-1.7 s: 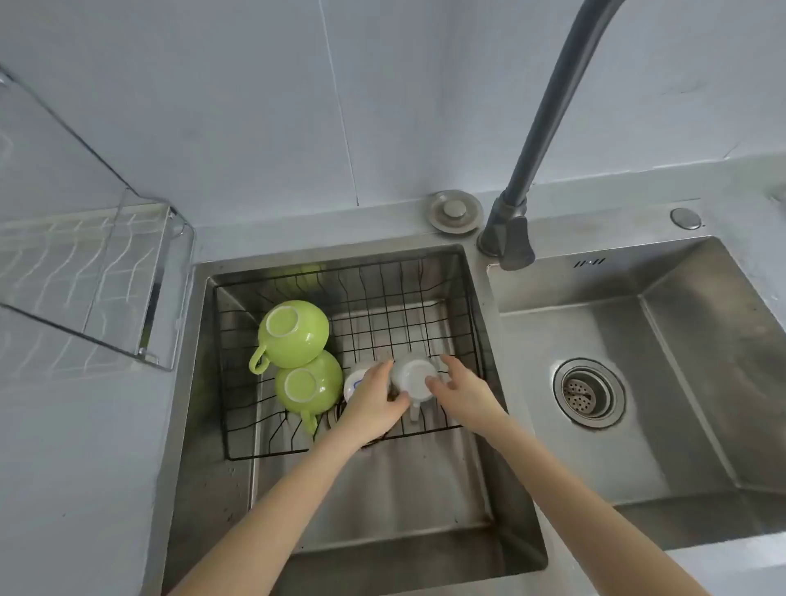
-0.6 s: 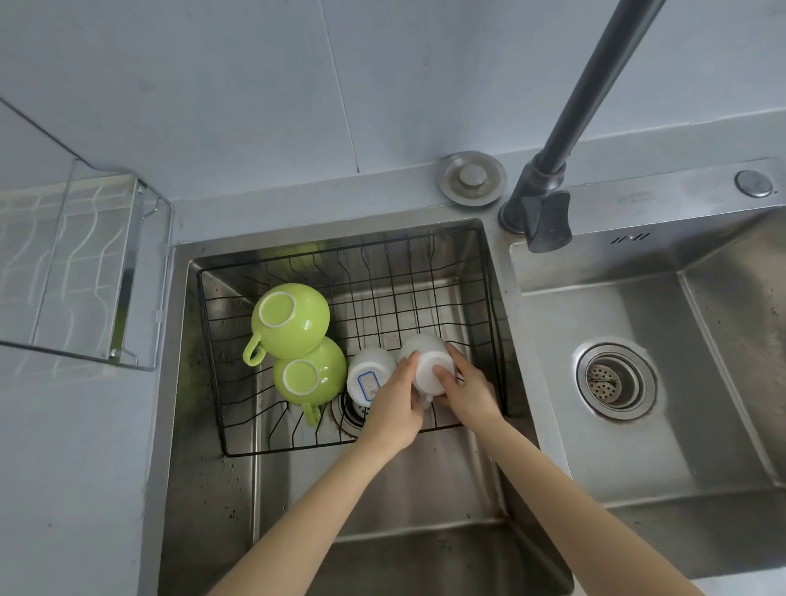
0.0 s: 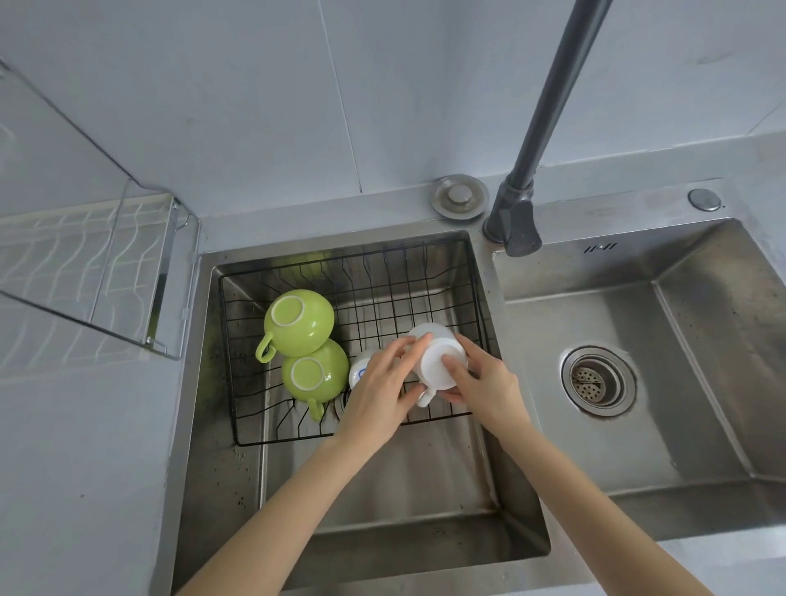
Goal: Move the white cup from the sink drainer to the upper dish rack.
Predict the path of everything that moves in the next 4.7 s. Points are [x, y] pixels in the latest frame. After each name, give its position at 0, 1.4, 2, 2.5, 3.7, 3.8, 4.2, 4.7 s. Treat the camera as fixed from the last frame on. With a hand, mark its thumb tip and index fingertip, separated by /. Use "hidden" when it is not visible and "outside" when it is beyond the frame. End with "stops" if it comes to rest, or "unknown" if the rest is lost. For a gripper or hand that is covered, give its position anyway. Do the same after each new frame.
plain white mug: [438, 356] [116, 446] outside hidden outside outside outside outside
left hand: [422, 385]/[433, 332] [29, 564]/[36, 382] unknown
right hand: [448, 358]/[449, 335] [148, 475]/[102, 372] unknown

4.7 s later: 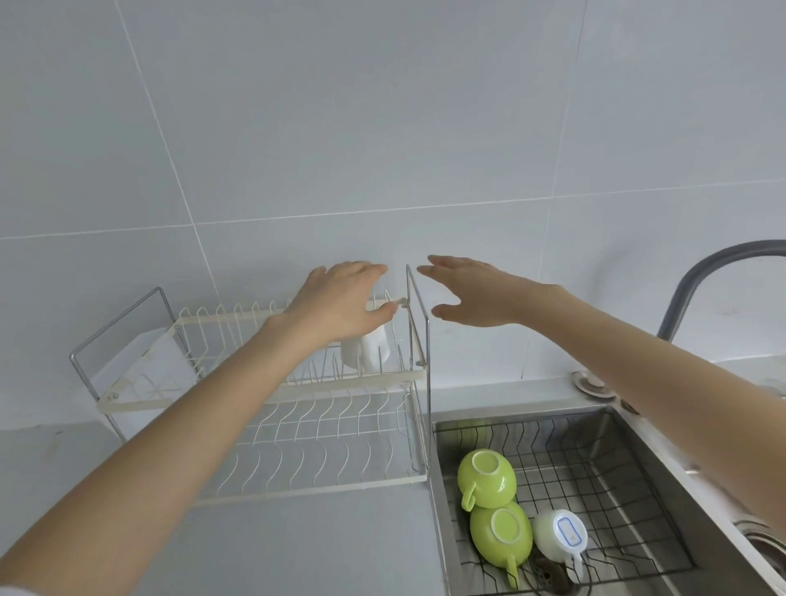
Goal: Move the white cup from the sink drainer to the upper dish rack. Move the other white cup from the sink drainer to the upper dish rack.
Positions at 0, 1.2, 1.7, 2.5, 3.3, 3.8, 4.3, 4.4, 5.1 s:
white mug with blue label: [560, 536] [560, 536] [560, 536] [560, 534] [575, 515] [607, 470] [610, 454] [599, 454] [466, 422]
left hand: [397, 298]/[386, 257] [585, 417]/[553, 385] [571, 497]/[544, 482] [571, 547]/[540, 515] [586, 533]/[558, 488] [625, 495]/[594, 447] [642, 489]/[599, 430] [638, 490]/[586, 428] [466, 442]/[453, 384]
right hand: [430, 303]/[414, 257] [637, 421]/[613, 387] [606, 482]/[593, 463] [572, 517]/[564, 506] [588, 496]/[575, 488] [625, 452]/[600, 449] [642, 461]/[604, 429] [634, 468]/[600, 430] [483, 428]/[467, 386]

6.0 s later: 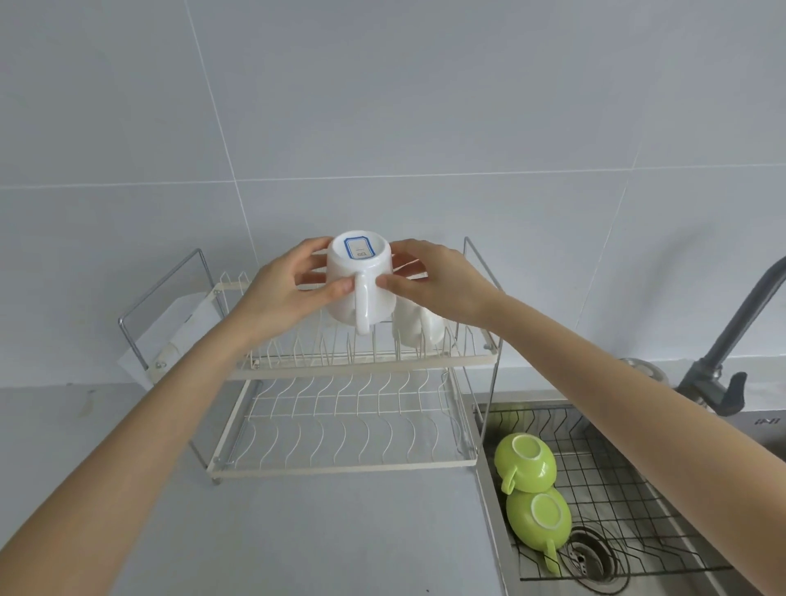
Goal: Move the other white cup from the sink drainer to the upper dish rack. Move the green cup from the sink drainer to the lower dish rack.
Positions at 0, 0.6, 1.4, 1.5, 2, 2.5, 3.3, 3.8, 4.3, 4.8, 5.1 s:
white mug with blue label: [360, 278] [324, 304] [321, 319] stops
left hand: [361, 285]/[350, 242] [325, 304]/[322, 278] [310, 314]/[299, 286] [307, 310]/[294, 282] [362, 289]/[350, 248] [510, 307]/[498, 254] [611, 389]/[591, 347] [570, 439]/[548, 410] [532, 440]/[506, 434] [527, 448]/[510, 445] [531, 445]/[511, 438]
right hand: [379, 276]/[376, 252] [331, 301]/[338, 288] [330, 317]/[344, 292] [337, 315]/[347, 286] [412, 314]/[405, 260] [550, 327]/[544, 258] [629, 407]/[607, 361] [590, 444]/[577, 416] [545, 450]/[553, 442] [532, 445]/[542, 451] [542, 447]/[547, 451]

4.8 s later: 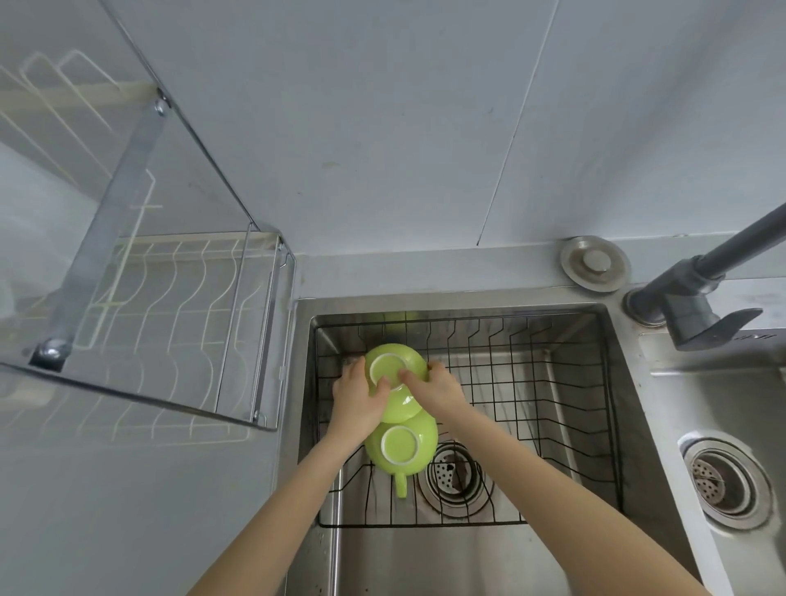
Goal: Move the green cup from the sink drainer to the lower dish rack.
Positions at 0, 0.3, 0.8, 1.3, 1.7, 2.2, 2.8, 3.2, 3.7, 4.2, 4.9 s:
round green cup: [395, 381] [400, 383] [420, 431] [411, 513] [288, 571] [126, 579] [129, 421] [159, 369] [159, 368] [178, 340] [183, 340]
left hand: [386, 377]/[373, 364] [388, 377]/[373, 358] [392, 425]/[381, 402] [366, 535]/[355, 490] outside/[209, 552] outside/[41, 554] [41, 495]/[69, 389] [106, 412]/[107, 340] [120, 418]/[108, 337] [136, 380]/[127, 306] [133, 391]/[127, 314]
right hand: [399, 369]/[425, 363] [408, 375]/[430, 366] [438, 425]/[446, 402] [423, 523]/[435, 464] outside/[308, 505] outside/[133, 520] [82, 473]/[137, 365] [112, 410]/[154, 319] [120, 420]/[155, 338] [159, 381]/[178, 306] [164, 386]/[197, 304]

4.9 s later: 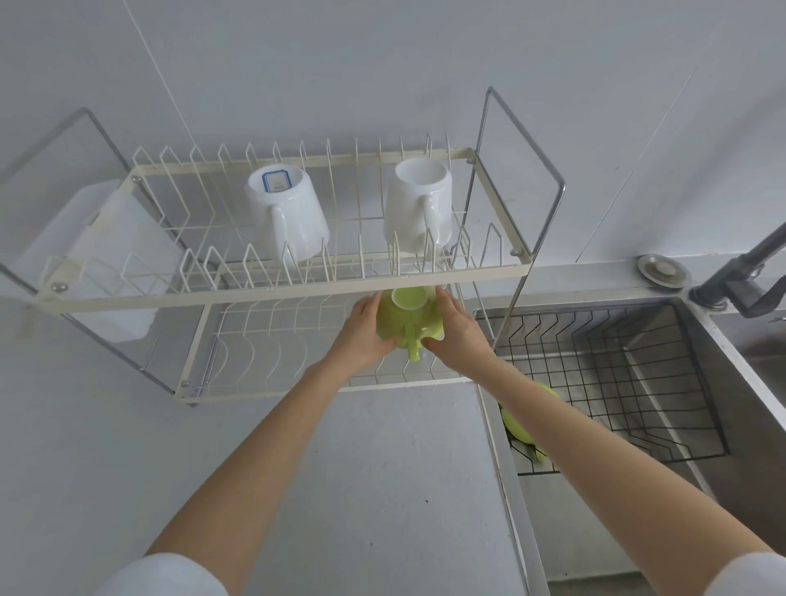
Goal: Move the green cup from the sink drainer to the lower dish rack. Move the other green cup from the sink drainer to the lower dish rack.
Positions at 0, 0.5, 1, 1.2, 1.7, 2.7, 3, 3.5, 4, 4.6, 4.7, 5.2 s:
round green cup: [528, 417] [528, 417] [528, 417] [528, 417] [528, 417] [534, 408] [536, 408] [566, 396] [599, 417] [546, 446] [516, 448] [405, 426]
left hand: [402, 342]/[383, 294] [394, 397]/[381, 351] [507, 442]/[495, 385] [557, 429]/[537, 376] [589, 409]/[557, 375] [537, 409]/[519, 408] [539, 409]/[525, 409] [559, 396]/[542, 393] [598, 456]/[558, 384] [537, 483]/[504, 406] [511, 486]/[480, 406] [391, 469]/[363, 387]
right hand: [421, 339]/[436, 285] [456, 405]/[459, 346] [551, 440]/[549, 385] [587, 429]/[581, 378] [612, 409]/[602, 373] [555, 407]/[557, 391] [558, 406]/[559, 390] [593, 393]/[590, 379] [627, 408]/[616, 394] [566, 494]/[569, 401] [541, 495]/[546, 403] [414, 465]/[430, 380]

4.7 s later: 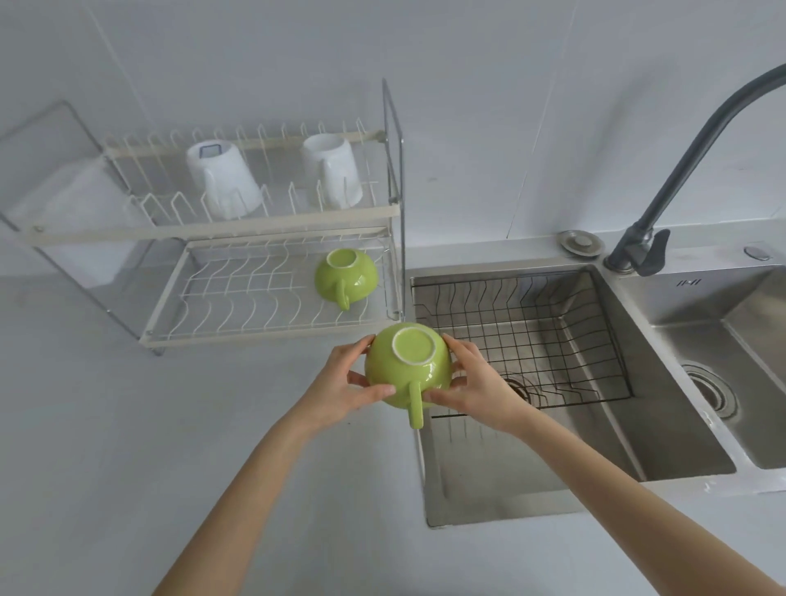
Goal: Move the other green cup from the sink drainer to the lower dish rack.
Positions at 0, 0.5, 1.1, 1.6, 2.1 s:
round green cup: [408, 365] [325, 351] [270, 304] [265, 296] [262, 295]
left hand: [394, 387]/[379, 332] [302, 380]/[287, 321] [248, 320]/[239, 276] [245, 305]/[239, 271] [242, 303]/[237, 267]
right hand: [420, 396]/[437, 332] [320, 375]/[343, 316] [262, 314]/[292, 272] [257, 301]/[283, 270] [252, 300]/[284, 270]

